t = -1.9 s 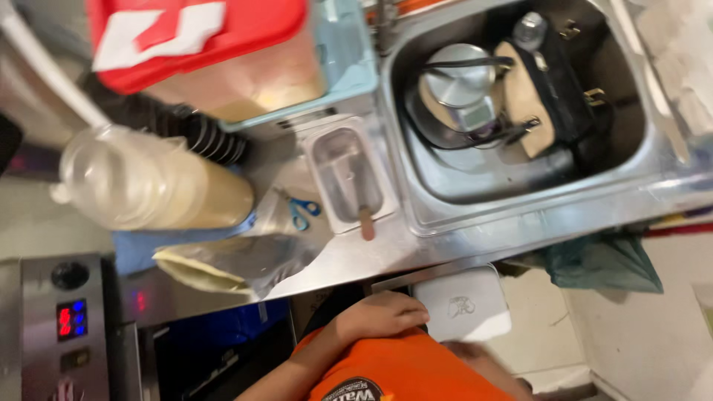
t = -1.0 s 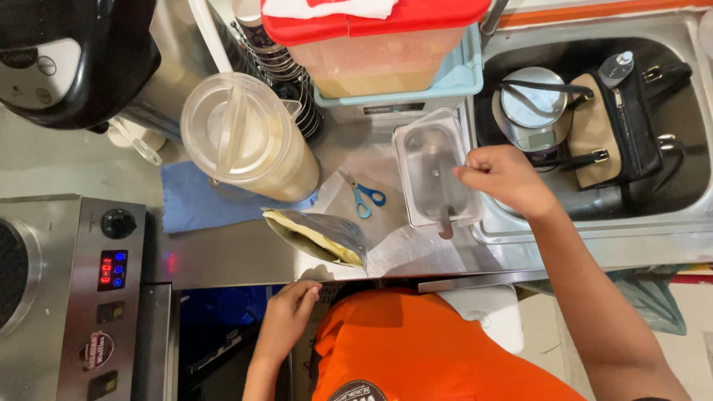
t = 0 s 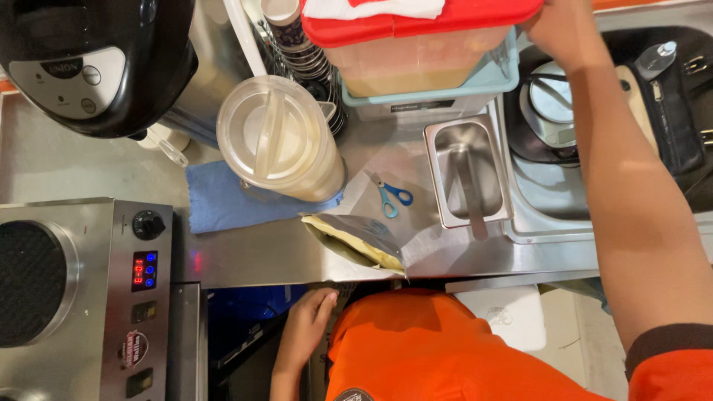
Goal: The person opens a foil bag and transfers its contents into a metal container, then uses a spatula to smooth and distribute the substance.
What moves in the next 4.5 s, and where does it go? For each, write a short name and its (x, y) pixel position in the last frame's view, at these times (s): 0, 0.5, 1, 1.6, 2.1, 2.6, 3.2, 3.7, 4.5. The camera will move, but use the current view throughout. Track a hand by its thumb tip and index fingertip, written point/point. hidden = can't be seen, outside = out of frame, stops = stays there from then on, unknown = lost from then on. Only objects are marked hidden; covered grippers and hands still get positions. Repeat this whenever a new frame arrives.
silver foil bag: (356, 242) (366, 242) (386, 255) (396, 286) (395, 267) (402, 270) (406, 282) (410, 291) (573, 322)
left hand: (332, 295)/(333, 294) (363, 282)/(319, 211) (385, 313)/(354, 224) (393, 327)/(376, 244) (411, 336)/(343, 239) (415, 327)/(346, 240) (417, 339)/(352, 244) (418, 345)/(361, 242) outside/(567, 259)
right hand: (527, 9)/(523, 5) (402, 298)/(409, 230) (384, 333)/(358, 226) (375, 332)/(367, 260) (408, 323)/(419, 281) (423, 297)/(427, 295) (420, 294)/(425, 298) (445, 303)/(433, 263) (542, 382)/(518, 286)

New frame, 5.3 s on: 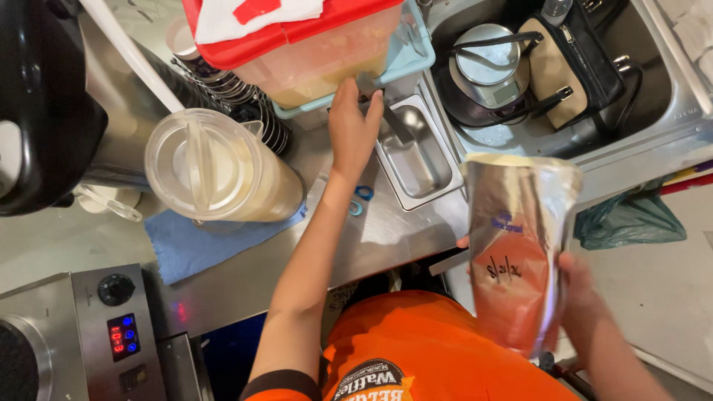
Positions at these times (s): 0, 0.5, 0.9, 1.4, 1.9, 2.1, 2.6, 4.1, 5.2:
silver foil bag: (518, 254) (523, 238) (536, 238) (503, 188) (489, 179) (431, 185) (446, 139) (438, 168) (422, 161)
rectangular metal container: (414, 153) (413, 160) (396, 194) (431, 208) stops
metal spatula: (392, 120) (392, 160) (368, 205) (308, 199) (338, 220) hidden hidden hidden hidden
left hand: (382, 91)/(368, 86) (371, 136)/(355, 127) (348, 199)/(343, 189) (306, 198)/(325, 192) (429, 210)/(413, 176) (396, 196)/(392, 168) (428, 192)/(405, 154) (404, 179)/(410, 165) (386, 187)/(383, 172)
right hand: (568, 255)/(490, 228) (557, 203)/(514, 216) (531, 216)/(512, 225) (459, 174)/(467, 162) (436, 159)/(457, 182) (466, 100)/(442, 167) (426, 195)/(446, 135) (443, 187)/(456, 141) (465, 173)/(472, 175)

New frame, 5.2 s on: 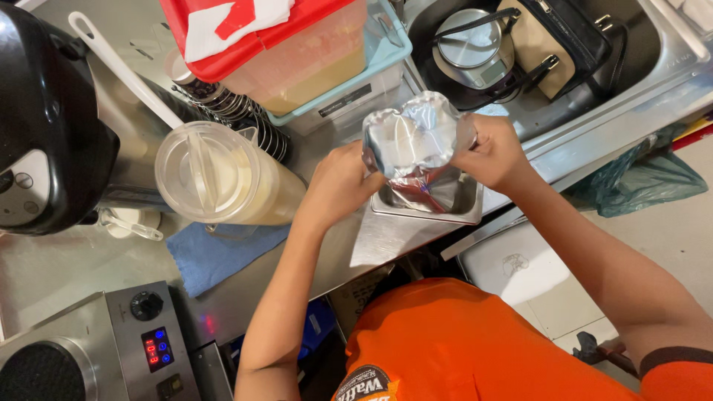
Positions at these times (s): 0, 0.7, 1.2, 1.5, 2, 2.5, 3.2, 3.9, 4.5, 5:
silver foil bag: (412, 147) (432, 140) (435, 118) (425, 119) (421, 115) (421, 110) (421, 79) (462, 176) (349, 106) (315, 121)
rectangular metal container: (429, 198) (429, 198) (429, 198) (429, 198) (429, 198) (429, 198) (429, 198) (429, 198) (429, 198) (424, 174)
left hand: (380, 176)/(375, 162) (391, 164)/(380, 153) (428, 181)/(422, 160) (428, 181)/(413, 164) (425, 166)/(409, 168) (429, 159)/(418, 144) (414, 133)/(397, 112) (364, 144)/(364, 79) (317, 120)/(314, 133) (283, 154)/(294, 130)
right hand: (457, 154)/(464, 155) (434, 179)/(433, 106) (443, 150)/(448, 69) (436, 152)/(426, 72) (435, 157)/(422, 71) (437, 143)/(430, 59) (453, 97)/(452, 35) (432, 120)/(387, 124) (468, 102)/(447, 90) (478, 158)/(472, 144)

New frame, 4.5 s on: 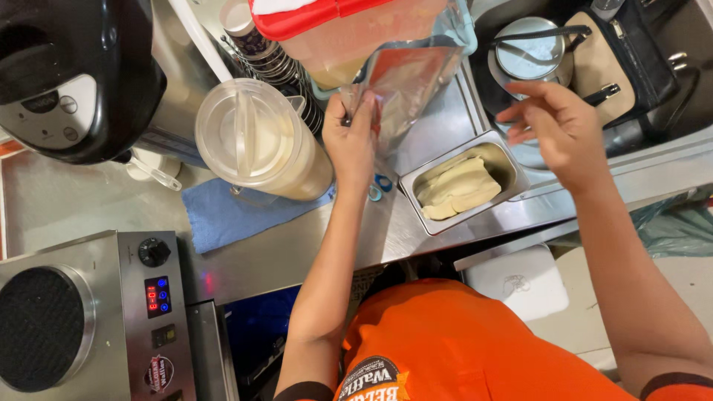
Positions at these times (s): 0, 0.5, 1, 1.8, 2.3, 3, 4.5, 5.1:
silver foil bag: (403, 89) (362, 100) stops
rectangular metal container: (462, 183) (466, 174) (477, 180) (477, 180) (477, 180) (471, 175) (478, 164) (475, 171)
metal spatula: hidden (353, 113) (391, 200) (485, 175) (434, 178) (433, 217) (411, 213) (426, 191)
left hand: (368, 98)/(362, 111) (337, 128)/(352, 105) (244, 212)/(312, 236) (444, 232)/(446, 222) (406, 220)/(425, 214) (405, 257)/(418, 229) (382, 250)/(391, 226) (404, 221)/(404, 203)
right hand: (529, 108)/(508, 91) (519, 168)/(514, 152) (524, 224)/(513, 228) (472, 195)/(446, 208) (522, 202)/(513, 191) (466, 212)/(467, 215) (461, 213)/(460, 215) (463, 213)/(466, 217)

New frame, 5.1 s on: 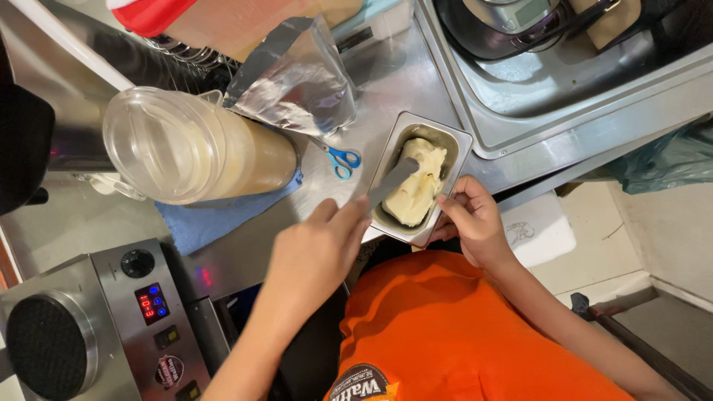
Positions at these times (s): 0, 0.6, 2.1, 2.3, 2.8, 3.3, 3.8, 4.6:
rectangular metal container: (417, 179) (418, 183) (453, 202) (454, 205) (456, 207) (457, 209) (429, 193) (386, 188)
metal spatula: (384, 187) (406, 205) (430, 211) (415, 208) (407, 198) (396, 182) (374, 175) (380, 213)
left hand: (360, 226)/(360, 204) (375, 250)/(383, 221) (398, 224)/(415, 208) (377, 215)/(397, 206) (355, 220)/(377, 200) (348, 201)/(370, 185) (340, 212)/(341, 199) (362, 240)/(360, 228)
right hand: (442, 195)/(446, 199) (444, 194)/(447, 199) (442, 147)/(425, 137) (434, 156)/(416, 145) (429, 157)/(414, 149) (432, 157)/(414, 149) (437, 163)/(427, 153) (421, 194)/(409, 189)

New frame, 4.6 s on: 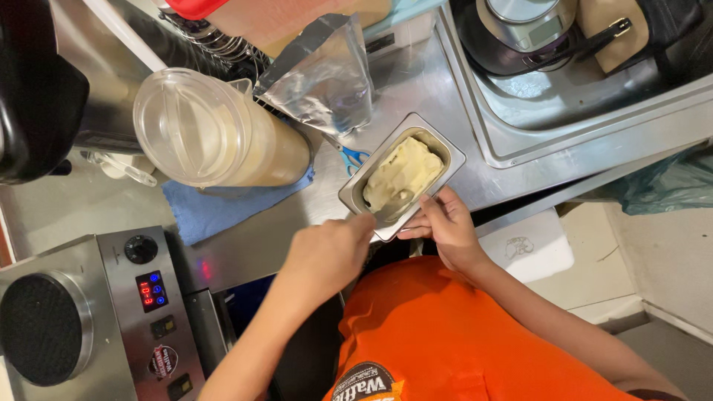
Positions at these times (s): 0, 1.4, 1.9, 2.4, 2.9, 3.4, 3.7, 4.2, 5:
rectangular metal container: (402, 176) (399, 176) (400, 176) (400, 170) (410, 179) (419, 176) stops
metal spatula: (385, 212) (406, 196) (389, 170) (379, 204) (397, 179) (418, 192) (422, 223) (413, 174) (374, 183)
left hand: (366, 236)/(365, 226) (386, 221)/(386, 215) (369, 201)/(366, 190) (353, 227)/(357, 217) (376, 196)/(375, 186) (401, 225)/(399, 213) (400, 251)/(402, 237) (382, 199)/(387, 189) (362, 204)/(362, 195)
right hand: (425, 197)/(413, 193) (417, 204)/(408, 204) (419, 199)/(407, 194) (420, 195)/(408, 191) (442, 180)/(440, 186) (454, 168)/(449, 158) (456, 163)/(450, 152) (456, 135)/(439, 133) (430, 213)/(462, 161)

